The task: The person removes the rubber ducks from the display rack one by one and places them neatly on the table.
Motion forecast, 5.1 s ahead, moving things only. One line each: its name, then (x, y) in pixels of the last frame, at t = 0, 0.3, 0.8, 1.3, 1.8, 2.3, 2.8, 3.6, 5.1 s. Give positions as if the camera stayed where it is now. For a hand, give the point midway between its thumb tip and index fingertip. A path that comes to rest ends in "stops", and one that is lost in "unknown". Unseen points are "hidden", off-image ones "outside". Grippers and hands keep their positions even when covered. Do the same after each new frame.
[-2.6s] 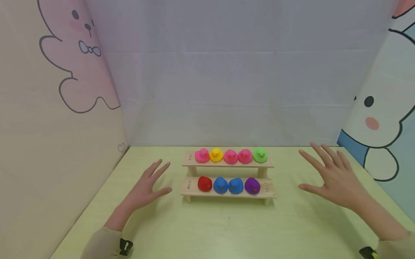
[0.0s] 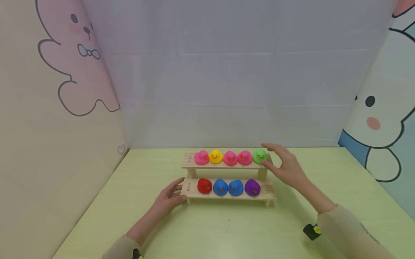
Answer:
green rubber duck: (260, 156) (260, 156) (260, 156) (260, 156) (262, 155) (269, 151) (277, 149) (281, 162) (283, 169)
right hand: (261, 154) (260, 154) (260, 154) (260, 154) (262, 153) (268, 148) (277, 147) (281, 159) (284, 167)

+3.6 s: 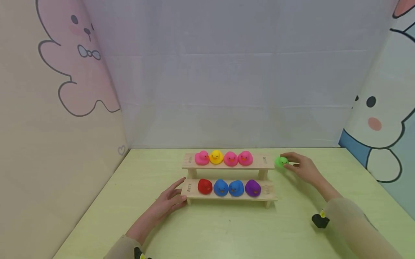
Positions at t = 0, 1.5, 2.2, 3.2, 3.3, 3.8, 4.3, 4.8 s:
right hand: (282, 160) (284, 168) (284, 168) (276, 145) (272, 145) (253, 148) (244, 155) (243, 156)

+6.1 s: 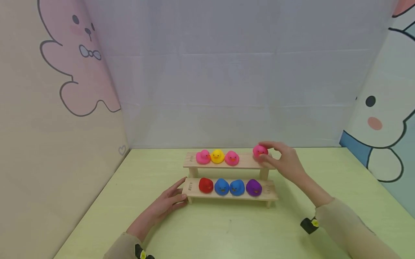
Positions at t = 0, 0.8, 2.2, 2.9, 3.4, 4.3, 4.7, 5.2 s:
pink rubber duck: (260, 153) (287, 151) (303, 170) stops
right hand: (260, 151) (287, 150) (304, 169) stops

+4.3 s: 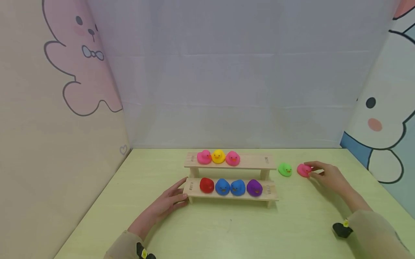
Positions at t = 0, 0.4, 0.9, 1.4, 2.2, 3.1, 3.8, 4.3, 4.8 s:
right hand: (306, 169) (305, 169) (304, 167) (295, 155) (259, 148) (233, 154) stops

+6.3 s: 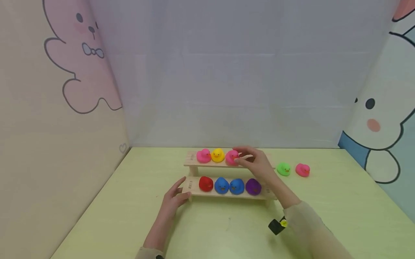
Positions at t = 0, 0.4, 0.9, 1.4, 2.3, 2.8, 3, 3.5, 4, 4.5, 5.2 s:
pink rubber duck: (232, 158) (247, 149) (269, 139) (293, 134) (318, 152) (321, 164) (320, 168) stops
right hand: (234, 155) (248, 148) (269, 138) (294, 133) (319, 153) (321, 164) (321, 167) stops

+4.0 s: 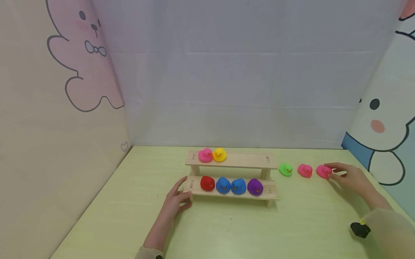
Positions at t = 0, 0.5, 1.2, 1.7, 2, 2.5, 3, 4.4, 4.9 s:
right hand: (325, 171) (324, 170) (325, 169) (325, 163) (319, 150) (299, 136) (274, 127) (216, 148) (214, 153)

